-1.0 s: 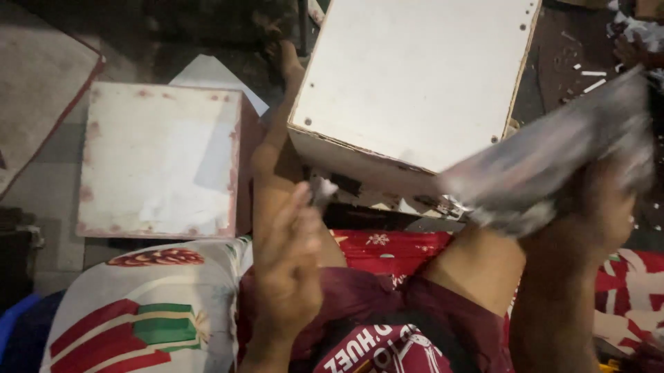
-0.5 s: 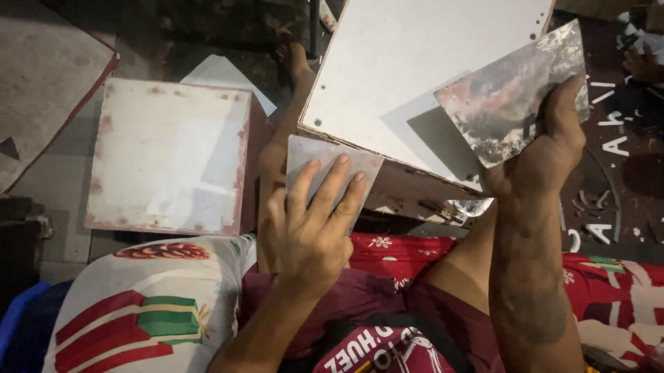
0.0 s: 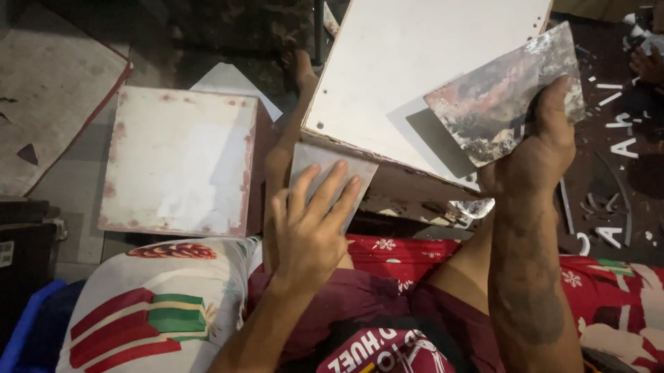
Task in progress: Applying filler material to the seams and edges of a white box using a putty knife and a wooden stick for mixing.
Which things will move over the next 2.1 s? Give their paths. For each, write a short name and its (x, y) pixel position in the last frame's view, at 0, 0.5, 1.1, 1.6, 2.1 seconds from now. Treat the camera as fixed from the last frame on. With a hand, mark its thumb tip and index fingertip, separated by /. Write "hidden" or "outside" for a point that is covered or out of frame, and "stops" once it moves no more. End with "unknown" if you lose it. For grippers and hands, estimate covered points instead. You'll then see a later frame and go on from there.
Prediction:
small metal putty scraper: (330, 180) (320, 170) (304, 165) (348, 217) hidden
large filler-stained metal scraper: (508, 98) (508, 92) (511, 94) (517, 189) (526, 246)
left hand: (327, 212)/(356, 177) (328, 191)/(350, 167) (313, 186)/(333, 159) (328, 273)/(333, 246) (379, 286)/(399, 271)
right hand: (566, 88)/(528, 67) (568, 85)/(531, 60) (571, 87)/(535, 61) (567, 184)/(551, 177) (565, 244)/(535, 244)

